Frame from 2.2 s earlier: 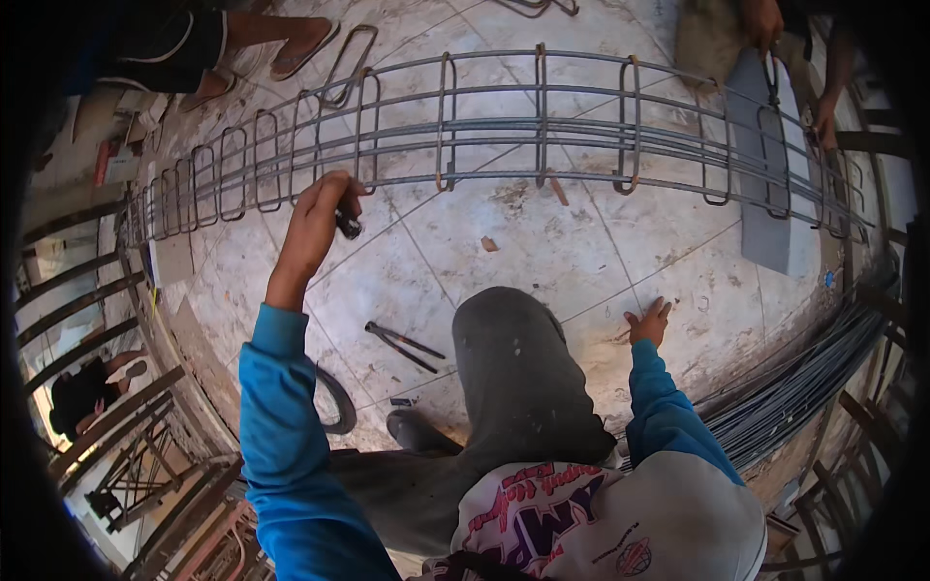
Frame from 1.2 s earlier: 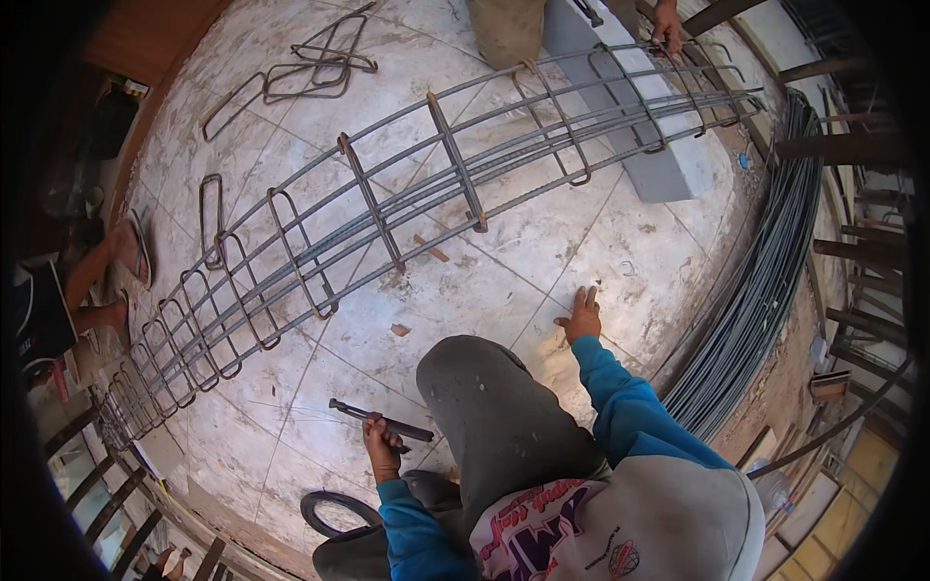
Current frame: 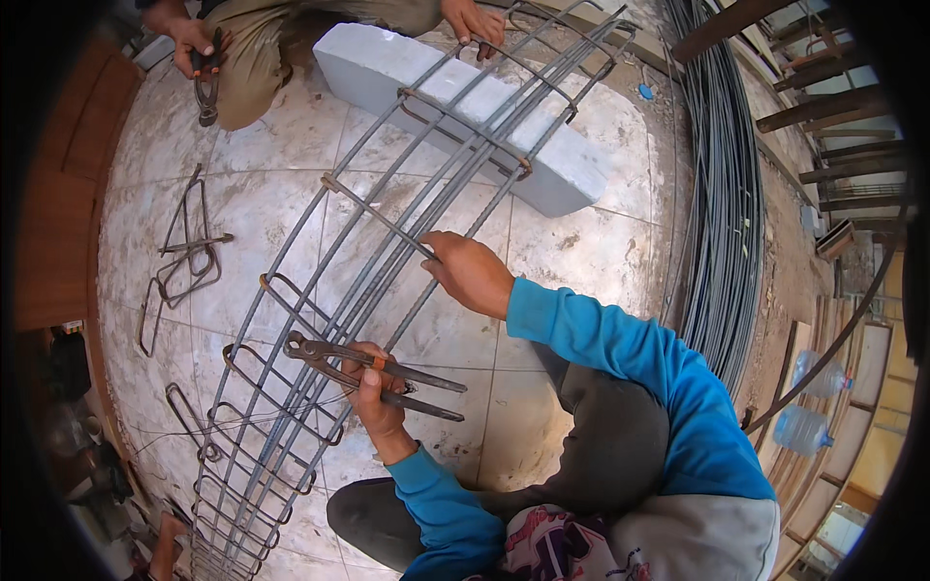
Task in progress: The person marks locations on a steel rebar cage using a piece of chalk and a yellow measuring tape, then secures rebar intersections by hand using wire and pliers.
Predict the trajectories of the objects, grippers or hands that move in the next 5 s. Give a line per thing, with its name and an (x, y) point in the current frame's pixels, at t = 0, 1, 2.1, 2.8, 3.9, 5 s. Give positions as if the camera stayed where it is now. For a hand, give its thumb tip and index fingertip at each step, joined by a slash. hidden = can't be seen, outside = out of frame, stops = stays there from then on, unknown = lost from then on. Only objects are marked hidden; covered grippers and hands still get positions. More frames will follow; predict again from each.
black steel pliers with orange marks: (369, 372) (500, 251) (472, 332) (458, 338) stops
flat white chalk piece: hidden hidden hidden hidden outside (538, 39)
small black oblong object: hidden hidden (438, 460) hidden (511, 441) (511, 441)
left hand: (365, 369)/(375, 356) (490, 254)/(487, 259) (406, 457)/(416, 440) (260, 501)/(266, 514) (273, 442)/(260, 454) (416, 256)/(393, 259)
right hand: (430, 267)/(431, 245) (546, 287)/(525, 243) (500, 305)/(469, 304) outside outside/(193, 579) (538, 45)/(542, 37)

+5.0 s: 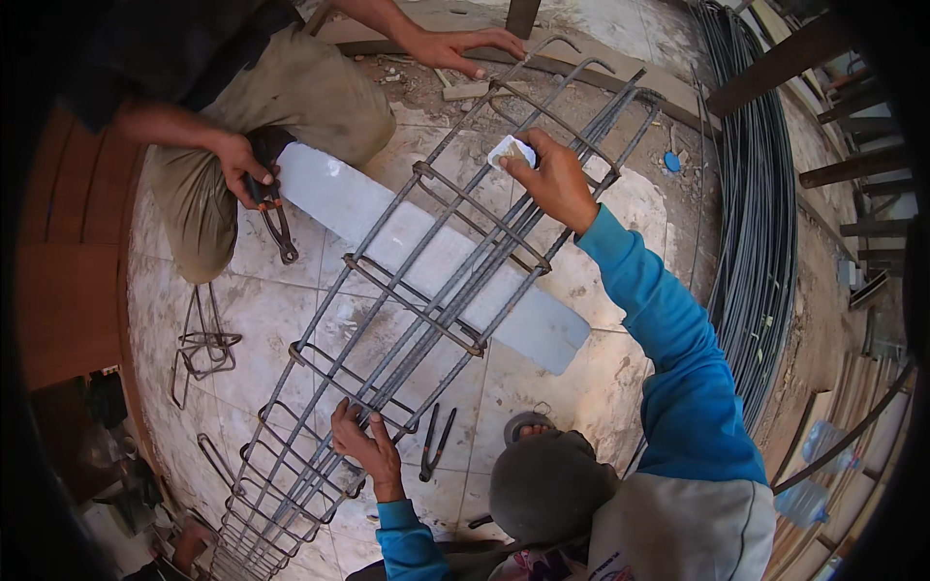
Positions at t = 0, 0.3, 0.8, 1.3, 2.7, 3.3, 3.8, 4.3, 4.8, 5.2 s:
flat white chalk piece: (510, 153) (478, 125) (451, 138) (443, 141) (573, 235) (416, 233) (373, 214) (370, 206) (425, 247) (475, 292)
right hand: (507, 166)/(517, 144) (474, 134)/(482, 123) (446, 148)/(454, 139) (443, 153)/(449, 140) (565, 242)/(572, 233) (416, 244)/(427, 231) (370, 226)/(381, 212) (367, 220)/(375, 202) (424, 264)/(433, 249) (472, 304)/(482, 291)

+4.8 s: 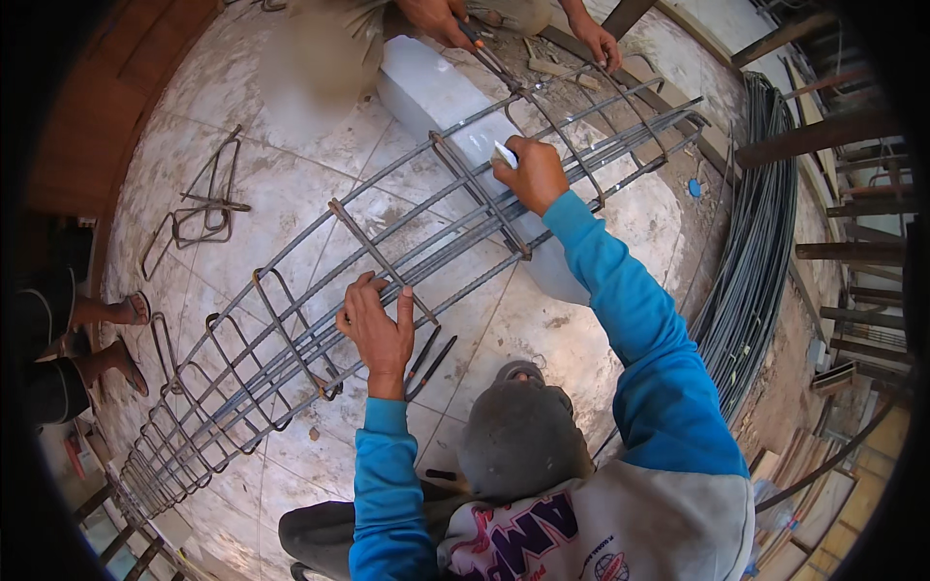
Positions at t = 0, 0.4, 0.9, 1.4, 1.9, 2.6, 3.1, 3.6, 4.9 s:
flat white chalk piece: (504, 154) (537, 204) (576, 263) (483, 330) (477, 224) (376, 180) (366, 175) (372, 169) (482, 330)
left hand: (411, 290)/(388, 285) (409, 290)/(387, 284) (410, 289)/(386, 282) (401, 266)/(382, 267) (381, 262)/(380, 270) (383, 264)/(384, 269) (388, 263)/(388, 267) stops
right hand: (499, 167)/(508, 160) (532, 213)/(542, 207) (564, 264)/(569, 260) (483, 337)/(486, 329) (476, 230)/(480, 227) (370, 188)/(386, 185) (362, 183)/(377, 179) (369, 179)/(382, 172) (480, 335)/(487, 327)

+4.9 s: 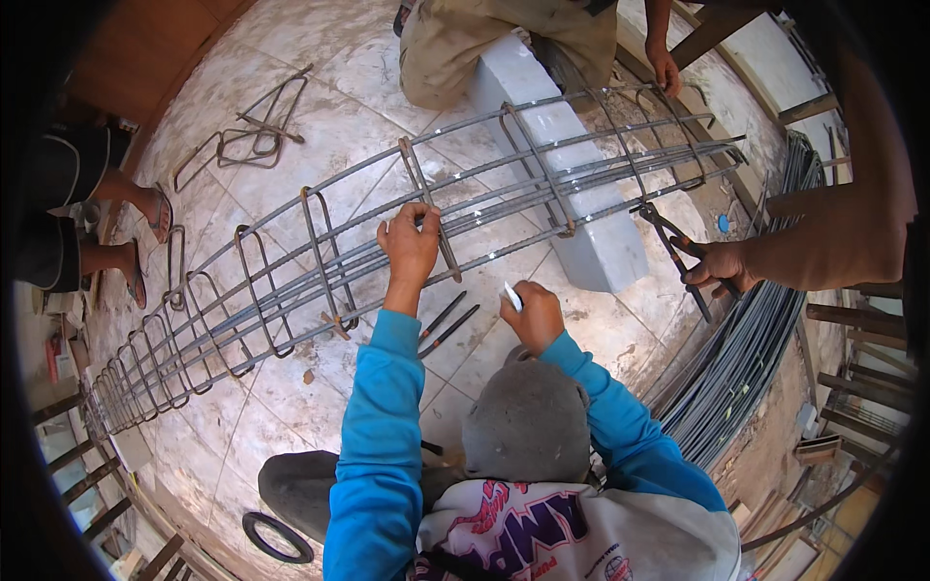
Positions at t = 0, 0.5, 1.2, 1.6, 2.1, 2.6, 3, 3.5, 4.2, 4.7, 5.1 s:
flat white chalk piece: (511, 296) (446, 220) (216, 233) (67, 277) (356, 322) (373, 352) (397, 371) (464, 378) (514, 355) hidden hidden
left hand: (438, 211)/(431, 213) (326, 225)/(316, 228) (199, 247)/(207, 249) (184, 310)/(188, 303) (258, 398)/(262, 395) (196, 488)/(185, 506) (244, 447)/(247, 434) (303, 380)/(300, 362) (308, 506)/(297, 496) outside outside
right hand: (509, 301)/(517, 295) (440, 229)/(453, 223) (209, 237)/(225, 229) (59, 285)/(76, 268) (350, 320)/(354, 315) (350, 344)/(365, 343) (378, 374)/(383, 373) (450, 372)/(455, 371) (502, 372)/(499, 365) (267, 500)/(283, 468) (265, 412)/(266, 388)

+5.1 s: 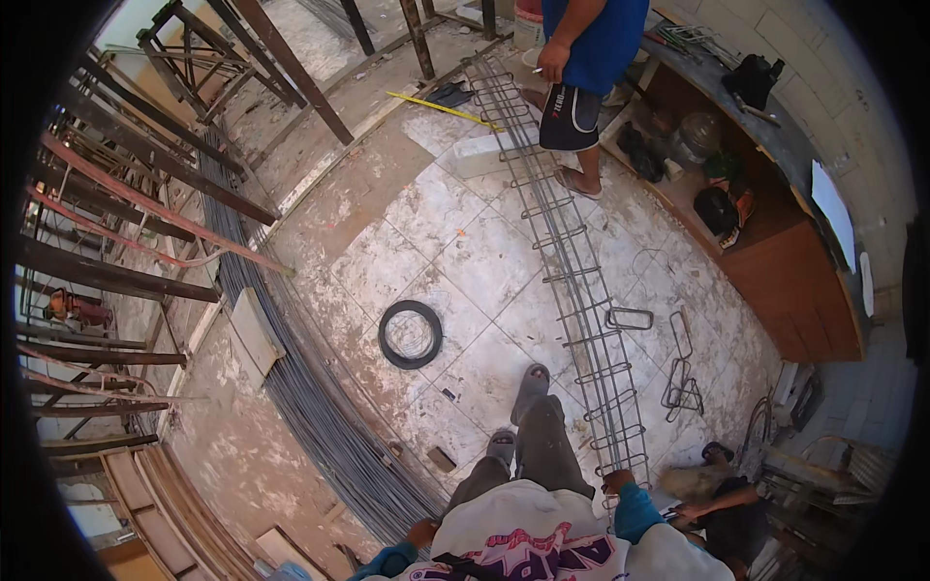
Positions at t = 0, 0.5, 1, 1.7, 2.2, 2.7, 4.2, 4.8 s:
yellow measuring tape strip: (443, 109) (443, 109) (443, 109) (415, 106) (409, 117) (418, 65) (329, 368) (550, 508)
left hand: (440, 528)/(436, 529) (405, 354)/(402, 354) (405, 212)/(398, 213) (412, 153)/(401, 163) (417, 140)/(407, 149) (398, 180)/(396, 189) (224, 294)/(217, 325) (577, 499)/(601, 500)
right hand: (604, 489)/(609, 486) (554, 213)/(561, 215) (483, 152)/(494, 152) (437, 109)/(443, 108) (429, 118)/(433, 120) (415, 76)/(419, 79) (349, 363)/(353, 362) (531, 512)/(534, 501)

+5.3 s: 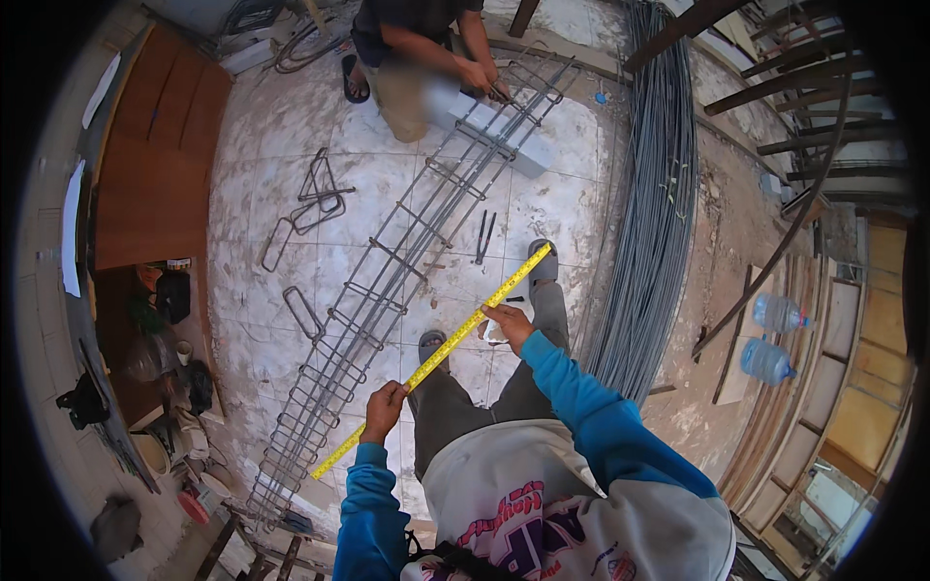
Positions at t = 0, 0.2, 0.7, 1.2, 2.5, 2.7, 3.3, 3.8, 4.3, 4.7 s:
flat white chalk piece: (493, 331) (520, 251) (525, 174) (524, 169) (499, 201) (497, 203) (507, 206) (458, 182) (411, 174) (413, 178)
yellow measuring tape strip: (433, 362) (445, 316) (471, 224) (471, 225) (454, 244) (451, 250) (441, 259) (437, 267) stops
left hand: (405, 387)/(402, 397) (415, 354)/(413, 365) (442, 263)/(439, 275) (450, 255)/(448, 263) (422, 291)/(422, 301) (425, 294)/(424, 303) (425, 281)/(420, 291) stops
right hand: (485, 307)/(480, 315) (510, 231)/(507, 241) (521, 160)/(518, 167) (524, 151)/(522, 158) (494, 188)/(494, 197) (491, 190)/(490, 197) (497, 192)/(499, 200) (459, 185)/(456, 175) (411, 178)/(407, 167) (413, 180)/(409, 171)

